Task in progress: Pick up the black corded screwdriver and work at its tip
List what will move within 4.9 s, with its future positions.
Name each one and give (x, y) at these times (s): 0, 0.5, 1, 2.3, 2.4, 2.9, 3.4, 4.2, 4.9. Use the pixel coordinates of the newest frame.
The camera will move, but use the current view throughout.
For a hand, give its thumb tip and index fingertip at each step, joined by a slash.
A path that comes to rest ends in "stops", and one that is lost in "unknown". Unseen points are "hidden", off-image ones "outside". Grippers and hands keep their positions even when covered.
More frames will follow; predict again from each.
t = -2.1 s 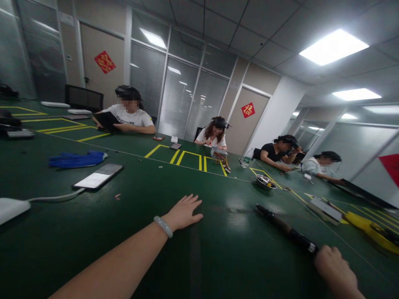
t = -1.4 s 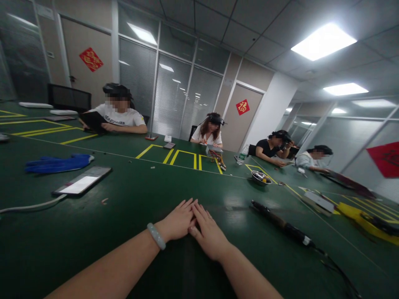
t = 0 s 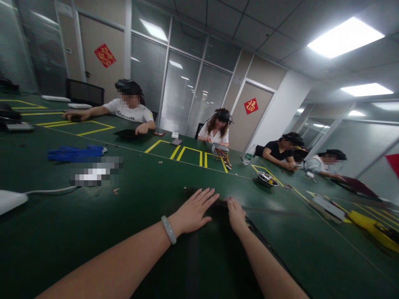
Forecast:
black corded electric screwdriver: (218, 205) (176, 198) (181, 199) stops
left hand: (213, 219)/(219, 195) (207, 211)/(211, 193) (208, 212)/(211, 205) (209, 213)/(212, 209) (209, 212)/(212, 209) (209, 212)/(212, 209) (210, 211)/(212, 210) (210, 211)/(210, 209) (209, 212)/(213, 207)
right hand: (230, 199)/(224, 200) (212, 217)/(219, 197) (229, 209)/(232, 208) (219, 215)/(219, 215) (219, 215)/(219, 216) (219, 214)/(218, 216) (217, 213)/(216, 213) (218, 211)/(215, 212) (217, 210)/(214, 210)

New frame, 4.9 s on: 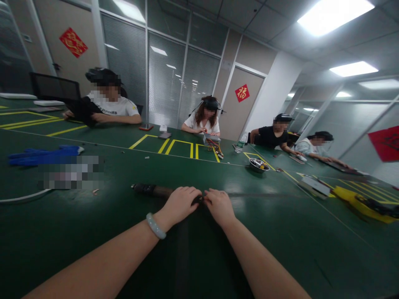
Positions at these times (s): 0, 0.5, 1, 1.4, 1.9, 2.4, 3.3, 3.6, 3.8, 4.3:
black corded electric screwdriver: (166, 193) (164, 191) (162, 194) (181, 196) (268, 205) (265, 203) (265, 203) (265, 203) (268, 204) (257, 200)
left hand: (198, 203)/(202, 197) (188, 205)/(194, 185) (186, 209)/(190, 190) (185, 208)/(187, 185) (186, 209)/(189, 190) (187, 211)/(189, 194) (185, 222)/(196, 207) (188, 218)/(194, 200) (188, 218)/(194, 200) (191, 217)/(195, 198)
right hand: (206, 200)/(204, 200) (205, 200)/(204, 201) (206, 201)/(205, 201) (217, 199)/(216, 199) (302, 224)/(300, 226) (270, 206)/(272, 199) (171, 231)/(173, 201) (238, 189)/(241, 181) (286, 198)/(287, 201) (268, 193)/(269, 199)

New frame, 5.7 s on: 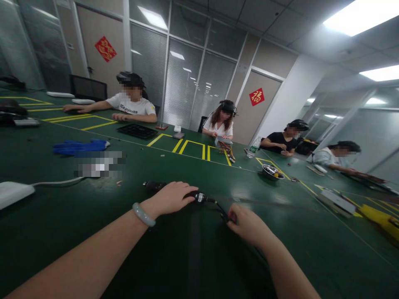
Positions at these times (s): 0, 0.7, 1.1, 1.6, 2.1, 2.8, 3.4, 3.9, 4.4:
black corded electric screwdriver: (175, 191) (174, 197) (175, 197) (174, 196) (173, 195) (173, 195) (174, 195) (223, 200) (288, 215)
left hand: (195, 198)/(199, 189) (202, 213)/(206, 208) (206, 211)/(207, 209) (205, 210)/(208, 209) (205, 211)/(207, 209) (206, 211)/(207, 209) (203, 210)/(214, 202) (197, 211)/(212, 194) (197, 210)/(203, 197)
right hand: (230, 225)/(230, 218) (220, 213)/(217, 213) (218, 211)/(215, 211) (217, 212)/(215, 214) (215, 212)/(213, 214) (213, 213)/(211, 214) (212, 210)/(211, 209) (263, 210)/(260, 211) (335, 245)/(326, 244)

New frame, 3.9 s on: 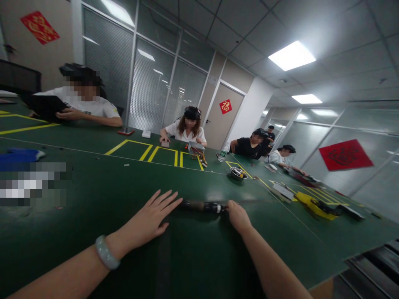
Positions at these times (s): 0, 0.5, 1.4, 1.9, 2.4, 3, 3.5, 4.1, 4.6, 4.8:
black corded electric screwdriver: (195, 205) (249, 209) (247, 209) (247, 209) (247, 209) (243, 206) (226, 205) (174, 199) (181, 200) (182, 200)
left hand: (166, 221)/(181, 201) (166, 221)/(174, 205) (163, 234)/(175, 212) (161, 232)/(176, 216) (169, 224)/(174, 205) unknown
right hand: (229, 209)/(227, 209) (280, 226)/(275, 227) (135, 256)/(140, 217) (146, 255)/(144, 217) (222, 195)/(221, 191) (248, 202)/(249, 207) (232, 197)/(230, 202) (185, 192)/(191, 183) (211, 211)/(215, 205) (213, 219)/(217, 215)

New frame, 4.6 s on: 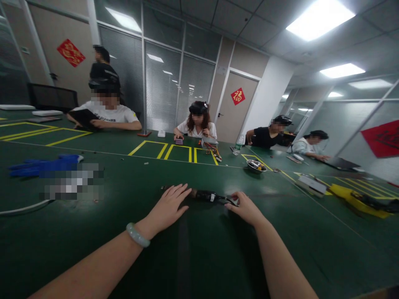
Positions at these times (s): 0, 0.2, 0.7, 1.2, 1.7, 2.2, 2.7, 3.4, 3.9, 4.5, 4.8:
black corded electric screwdriver: (196, 194) (196, 195) (188, 194) (171, 195) (171, 194) (169, 195) (170, 195) (169, 195) (168, 195) (241, 197) (249, 199)
left hand: (188, 207)/(192, 190) (197, 207)/(201, 190) (216, 201)/(216, 190) (201, 204)/(203, 193) (200, 205)/(204, 203) (200, 205)/(202, 202) (200, 205)/(202, 202) (199, 205)/(201, 202) (199, 206)/(204, 198) (197, 208)/(200, 185) (197, 206)/(198, 191)
right hand: (228, 206)/(233, 200) (231, 214)/(235, 210) (227, 197)/(227, 198) (212, 196)/(211, 196) (214, 202)/(212, 202) (210, 206)/(211, 207) (209, 206)/(210, 207) (207, 204)/(205, 204) (206, 203)/(206, 204) (270, 207)/(270, 210) unknown

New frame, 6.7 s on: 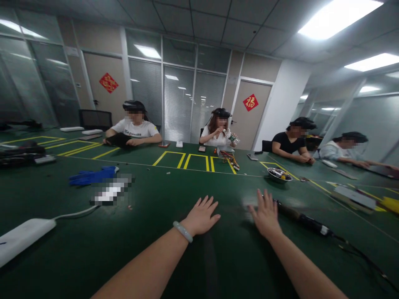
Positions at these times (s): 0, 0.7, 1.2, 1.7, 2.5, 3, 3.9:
black corded electric screwdriver: (297, 216) (277, 212) (266, 210) (200, 201) (196, 202) stops
left hand: (221, 216)/(220, 203) (221, 216)/(219, 200) (226, 220)/(224, 195) (226, 214)/(228, 196) (221, 212)/(225, 201) (216, 216)/(222, 203) (223, 212)/(223, 211)

